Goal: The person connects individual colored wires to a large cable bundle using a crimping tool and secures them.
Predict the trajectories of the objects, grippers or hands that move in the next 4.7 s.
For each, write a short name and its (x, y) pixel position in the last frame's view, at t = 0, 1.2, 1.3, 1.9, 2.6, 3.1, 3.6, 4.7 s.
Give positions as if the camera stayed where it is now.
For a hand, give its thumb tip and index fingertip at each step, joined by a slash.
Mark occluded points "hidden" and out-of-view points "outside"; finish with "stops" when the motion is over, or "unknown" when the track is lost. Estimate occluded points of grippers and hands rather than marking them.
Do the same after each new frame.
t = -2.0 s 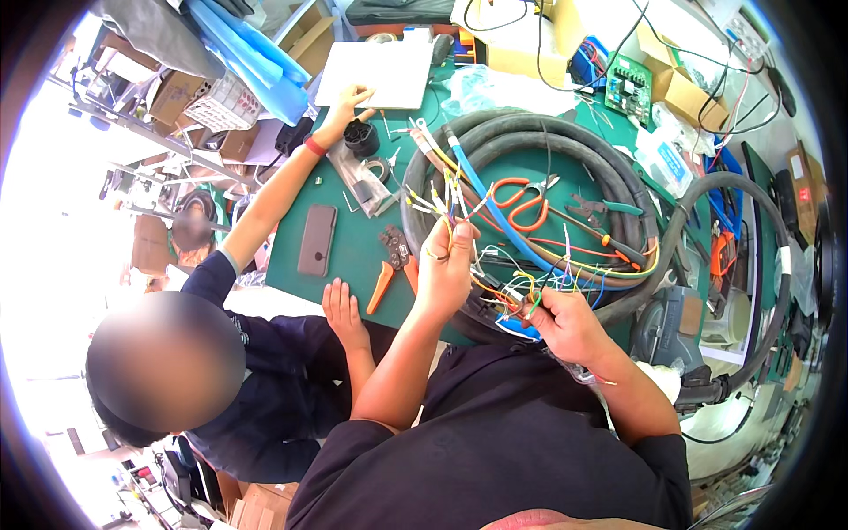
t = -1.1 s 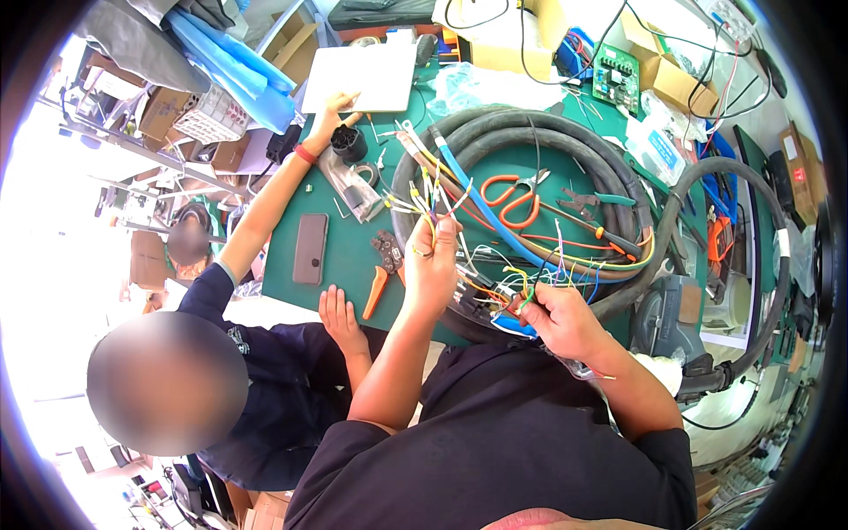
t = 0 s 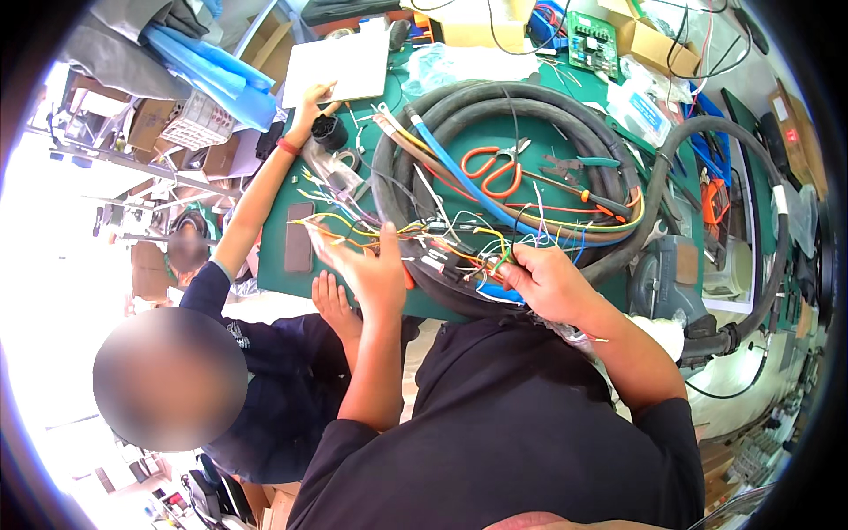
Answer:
bundle of thin colored wires with terminals: (378, 232) (453, 257) (452, 263) (448, 268) (444, 275) (446, 270) (442, 273) (439, 270)
thin yellow-green wire: hidden (553, 258) (553, 258) (594, 247) (558, 243) (615, 263) stops
left hand: (389, 230)/(317, 225) (456, 254)/(478, 249) (452, 263)/(474, 256) (444, 277)/(464, 266) stops
right hand: (500, 268)/(510, 273) (578, 246)/(584, 258) (559, 250)/(566, 263) (595, 245)/(591, 250) (553, 250)/(557, 258) (608, 268)/(591, 273) (602, 269)/(583, 268) (602, 267)/(583, 268)

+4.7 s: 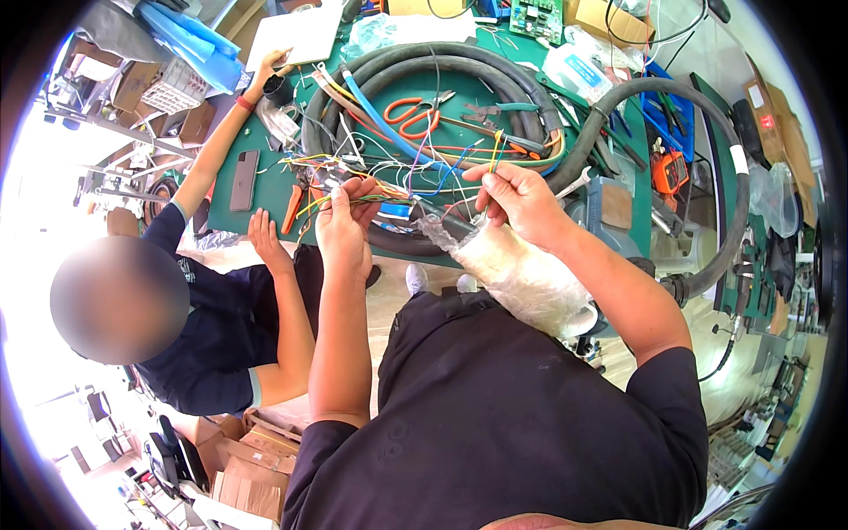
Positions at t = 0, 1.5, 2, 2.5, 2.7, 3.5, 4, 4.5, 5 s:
bundle of thin colored wires with terminals: (338, 189) (309, 160) (312, 152) (308, 149) (306, 141) (296, 155) (296, 155) (305, 162) (285, 146)
thick black cable with plastic-wrapped end: (519, 272) (514, 273) (506, 268) (499, 261) (497, 262) (492, 256) (485, 248) stops
thin yellow-green wire: (492, 171) (509, 173) stops
left hand: (336, 188)/(357, 181) (307, 140)/(320, 137) (294, 146)/(303, 148) (296, 126)/(304, 127) (300, 116)/(306, 116) (313, 197)/(320, 199) (323, 180)/(317, 173) (314, 160)/(325, 166) (302, 147)/(300, 146)
right hand: (485, 178)/(466, 180) (508, 176)/(501, 180) (507, 179)/(499, 185) (505, 177)/(498, 184) (506, 177)/(499, 185) stops

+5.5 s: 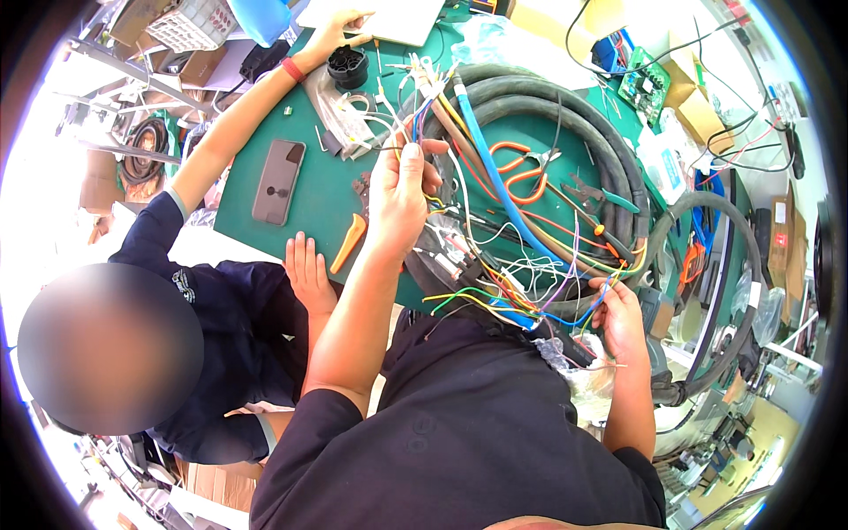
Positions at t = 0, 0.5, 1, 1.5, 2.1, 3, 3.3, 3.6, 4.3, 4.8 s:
bundle of thin colored wires with terminals: (419, 159) (436, 145) (435, 138) (416, 141) (431, 130) (414, 135) (411, 138) (411, 150) (397, 182) (400, 174)
left hand: (414, 147)/(420, 125) (418, 137)/(422, 108) (422, 132)/(425, 121) (404, 128)/(401, 128) (430, 125)/(429, 121) (410, 124)/(404, 138) (408, 124)/(400, 140) (415, 136)/(401, 154) (417, 169)/(403, 184) (415, 164)/(401, 182)

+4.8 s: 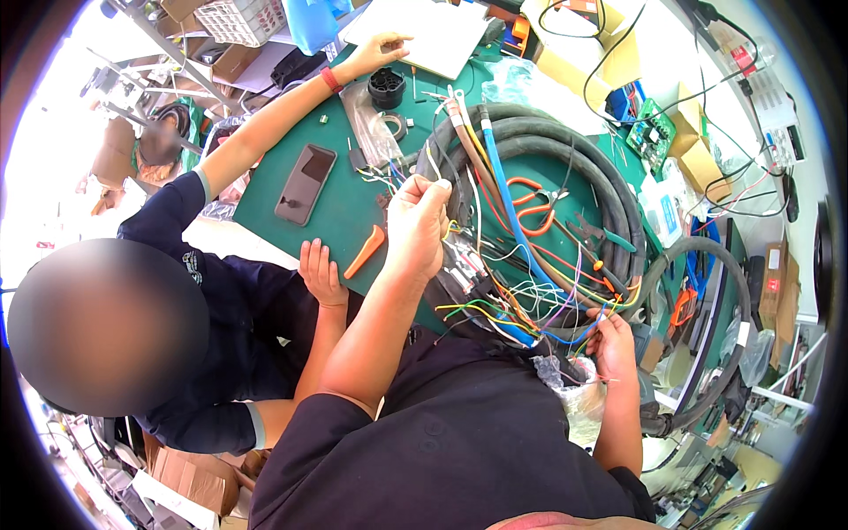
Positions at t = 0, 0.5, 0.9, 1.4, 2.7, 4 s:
bundle of thin colored wires with terminals: (440, 185) (452, 193) (462, 210) (467, 208) (469, 225) (433, 220)
thin yellow-green wire: (603, 314) (603, 313) (602, 314) (601, 315) (606, 315) (612, 332)
left hand: (446, 183)/(432, 197) (454, 185)/(439, 199) (464, 190)/(451, 204) (469, 192)/(455, 202) (473, 193)/(462, 206) (405, 181)/(418, 195)

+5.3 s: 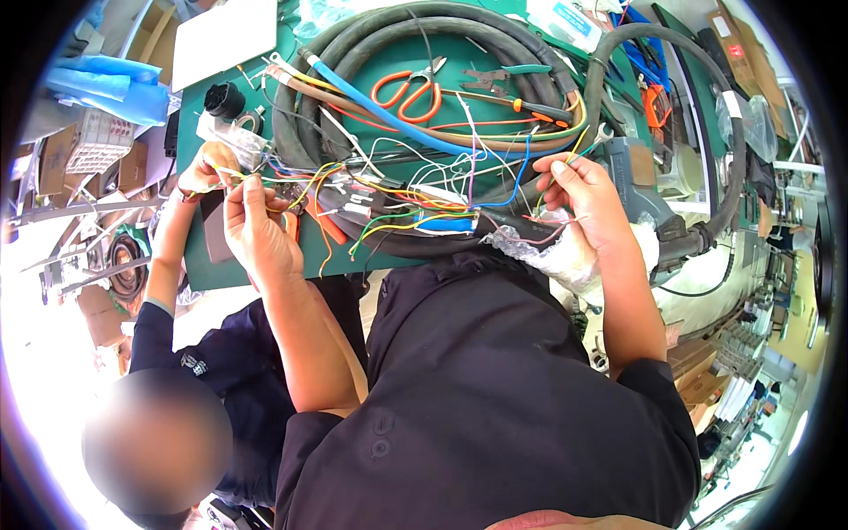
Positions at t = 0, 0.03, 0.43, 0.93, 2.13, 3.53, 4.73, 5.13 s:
left hand: (251, 181)/(253, 184) (251, 181)/(253, 184) (269, 176)/(274, 182) (276, 175)/(282, 183) (274, 183)/(277, 188) (260, 188)/(264, 190) (274, 175)/(272, 178) (268, 174)/(274, 175)

